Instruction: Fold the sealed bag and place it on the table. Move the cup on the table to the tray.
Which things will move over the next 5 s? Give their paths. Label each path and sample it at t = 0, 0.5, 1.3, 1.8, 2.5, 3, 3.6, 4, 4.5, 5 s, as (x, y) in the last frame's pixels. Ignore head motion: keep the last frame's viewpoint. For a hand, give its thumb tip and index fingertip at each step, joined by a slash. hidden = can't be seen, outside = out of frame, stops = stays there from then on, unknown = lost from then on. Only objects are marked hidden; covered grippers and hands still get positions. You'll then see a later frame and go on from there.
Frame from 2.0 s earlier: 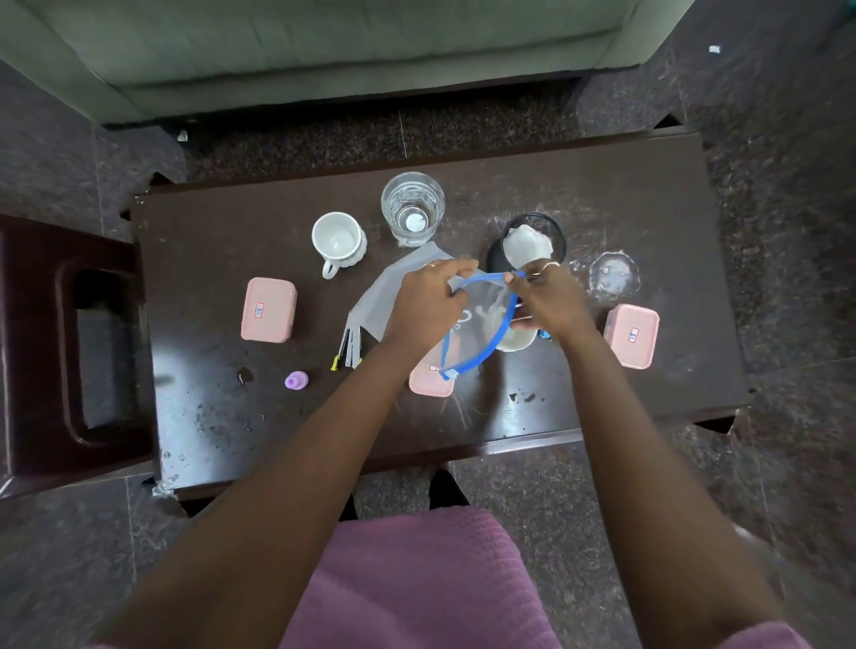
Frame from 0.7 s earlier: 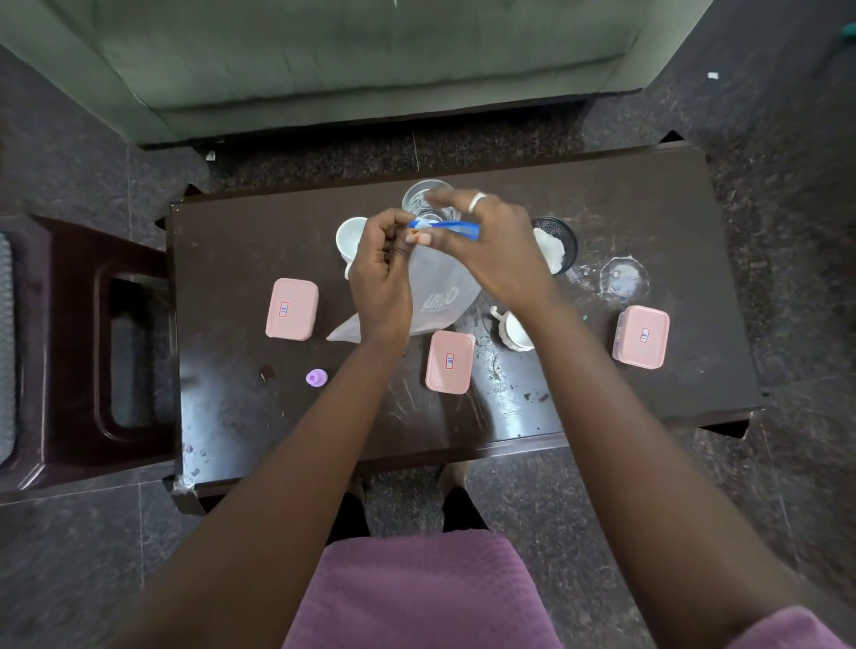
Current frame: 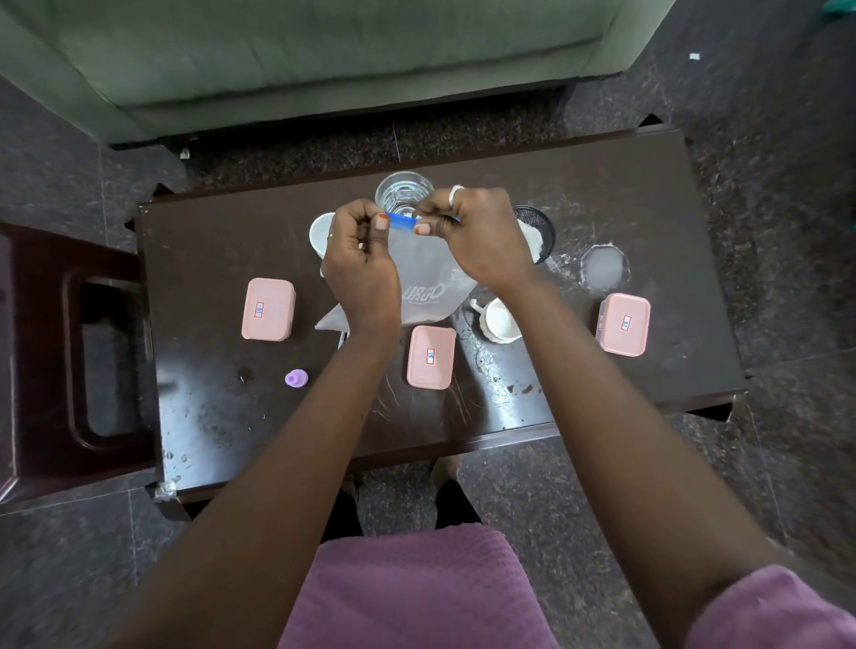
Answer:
clear zip bag with blue seal: (421, 274) (416, 266) (404, 294) (356, 277) (224, 274) (223, 253) (237, 252) (230, 255) stops
black mesh holder with tissue: (532, 236) (532, 236) (532, 236) (532, 236) (532, 236) (532, 236) (532, 236) (532, 236) (512, 240) (461, 194)
left hand: (375, 220)/(379, 217) (324, 212)/(334, 208) (373, 293)/(313, 219) (294, 276)/(284, 264) (181, 289)/(179, 267) (198, 283)/(174, 242) (239, 267)/(229, 237) (312, 217)/(309, 181) (445, 236)/(398, 160) (424, 224)/(384, 162)
right hand: (416, 221)/(420, 215) (494, 231)/(494, 225) (454, 258)/(473, 227) (414, 251)/(412, 239) (267, 236)/(262, 233) (273, 246)/(267, 217) (276, 257)/(257, 230) (370, 211)/(367, 201) (493, 269)/(518, 207) (452, 228)/(461, 157)

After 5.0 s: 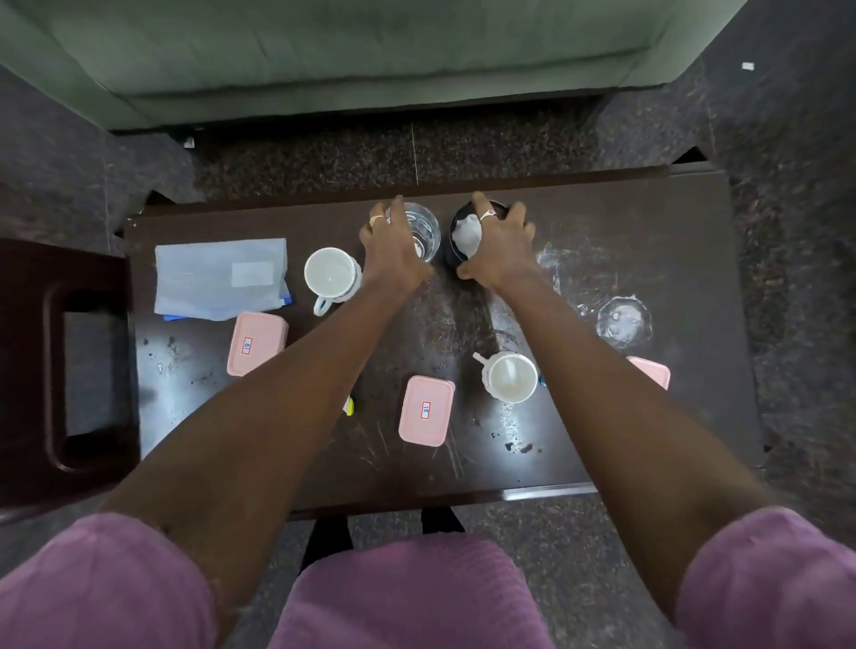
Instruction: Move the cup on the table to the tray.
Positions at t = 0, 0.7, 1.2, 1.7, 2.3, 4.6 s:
white mug: (332, 276) (332, 276) (332, 276) (333, 274) (300, 254) outside
white mug: (510, 377) (510, 377) (510, 377) (505, 376) (413, 333) outside
left hand: (430, 267)/(391, 195) (426, 262)/(385, 193) (398, 297)/(338, 250) (326, 304)/(320, 303) (301, 289)/(307, 299) (167, 318)/(162, 300)
right hand: (460, 274)/(477, 196) (457, 263)/(468, 184) (465, 306)/(490, 223) (469, 386)/(535, 358) (403, 353)/(430, 309) (224, 317)/(219, 296)

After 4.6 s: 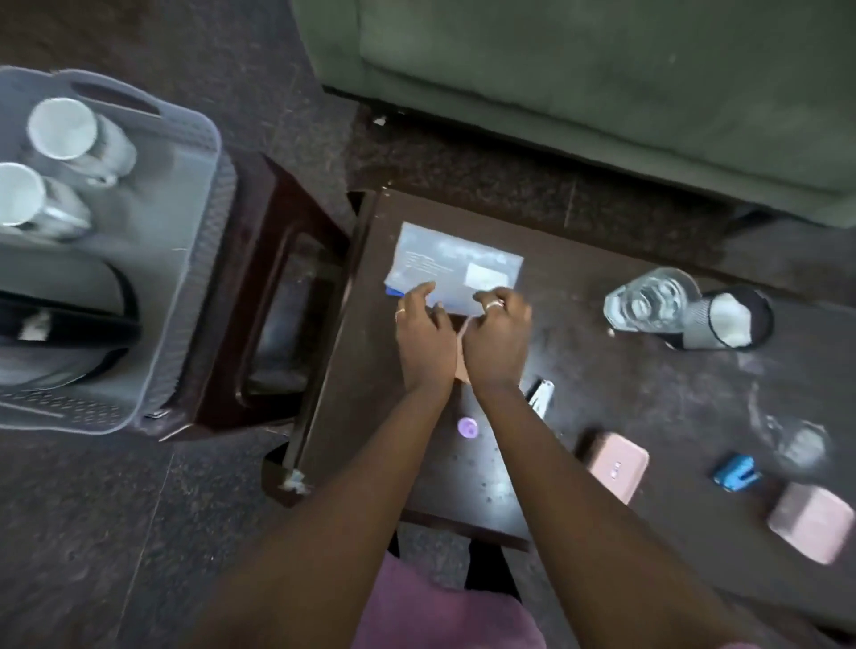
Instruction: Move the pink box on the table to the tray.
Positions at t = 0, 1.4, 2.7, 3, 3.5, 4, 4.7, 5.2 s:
pink lidded box: (463, 351) (129, 180) (161, 208) (147, 204) stops
pink lidded box: (617, 467) (183, 125) (144, 147) (158, 152) stops
pink lidded box: (812, 521) (812, 521) (812, 521) (812, 521) (812, 521) (808, 522) (749, 485) (486, 323)
left hand: (433, 303)/(426, 282) (170, 206)/(88, 196) (179, 218)/(135, 219) (160, 222)/(113, 206) (529, 374)/(542, 346) (778, 495)/(792, 476) (774, 493)/(754, 481) (475, 322)/(460, 311)
right hand: (485, 321)/(478, 298) (181, 187)/(206, 105) (179, 156)/(167, 153) (235, 188)/(217, 169) (560, 383)/(553, 375) (778, 507)/(815, 511) (768, 503)/(793, 504) (473, 364)/(500, 325)

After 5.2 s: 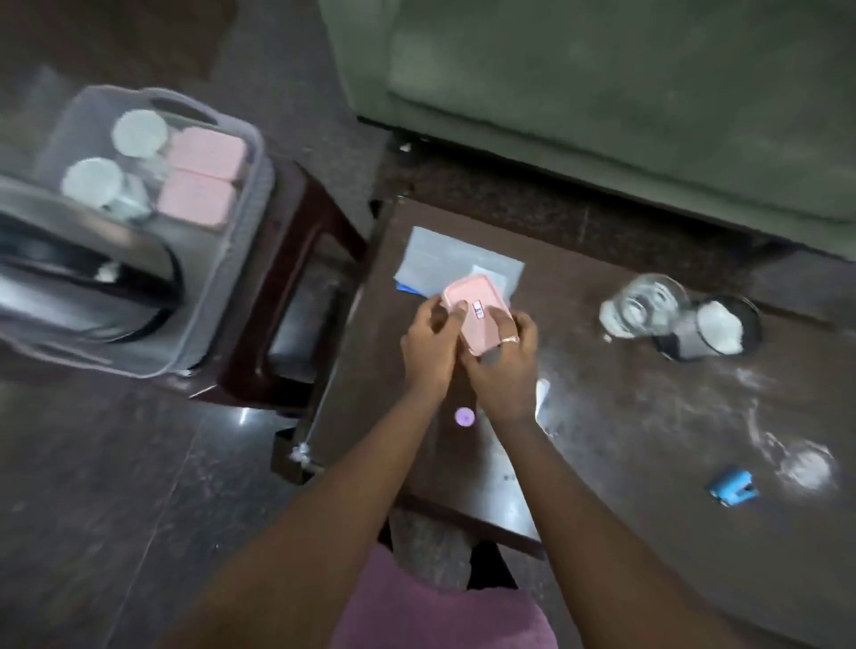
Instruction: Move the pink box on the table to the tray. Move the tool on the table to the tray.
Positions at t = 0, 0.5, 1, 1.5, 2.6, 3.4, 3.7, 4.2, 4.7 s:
pink lidded box: (477, 312) (119, 203) (161, 245) (167, 249) hidden (192, 252) stops
white and yellow stapler: (542, 396) hidden hidden hidden (540, 394) (308, 291) (191, 289) (180, 325) (165, 334)
small blue stapler: (733, 487) hidden hidden hidden (735, 478) (429, 332) (256, 274) (191, 281) (193, 309)
left hand: (464, 304)/(453, 297) (160, 247)/(144, 238) (153, 281)/(129, 270) (192, 281)/(188, 257) (555, 414)/(524, 385) (317, 308)/(301, 288) (193, 305)/(178, 281) (181, 325)/(189, 328) (162, 344)/(143, 329)
right hand: (461, 344)/(488, 310) (167, 241)/(181, 202) (199, 264)/(192, 230) (207, 241)/(209, 231) (692, 477)/(722, 462) (430, 343)/(420, 302) (261, 287)/(243, 257) (194, 287)/(186, 271) (223, 300)/(202, 290)

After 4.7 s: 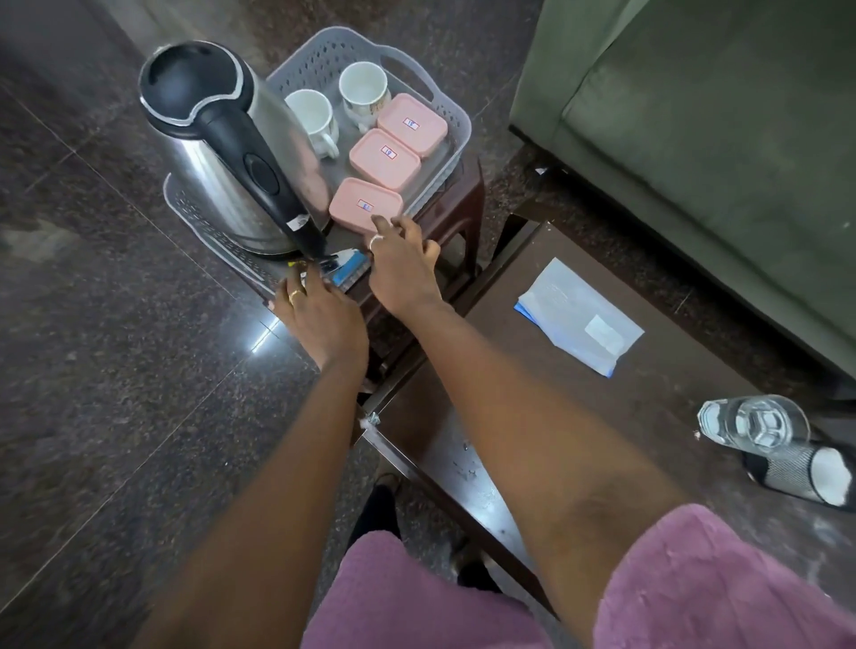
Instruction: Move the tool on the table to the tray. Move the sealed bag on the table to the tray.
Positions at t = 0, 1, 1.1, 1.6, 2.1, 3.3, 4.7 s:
clear zip bag with blue seal: (579, 317) (579, 317) (579, 317) (579, 317) (579, 317) (576, 317) (389, 161)
small purple bottle: hidden (523, 444) (517, 426) (376, 237) (339, 235) (339, 235) hidden
left hand: (321, 282)/(307, 261) (523, 449)/(525, 429) (514, 431)/(517, 417) (373, 258)/(359, 235) (350, 261)/(343, 234) (548, 285)/(529, 283) (373, 214)/(349, 211)
right hand: (384, 262)/(366, 246) (536, 455)/(523, 438) (523, 435)/(514, 421) (381, 238)/(385, 237) (364, 237)/(368, 227) (611, 345)/(615, 355) (457, 116)/(442, 105)

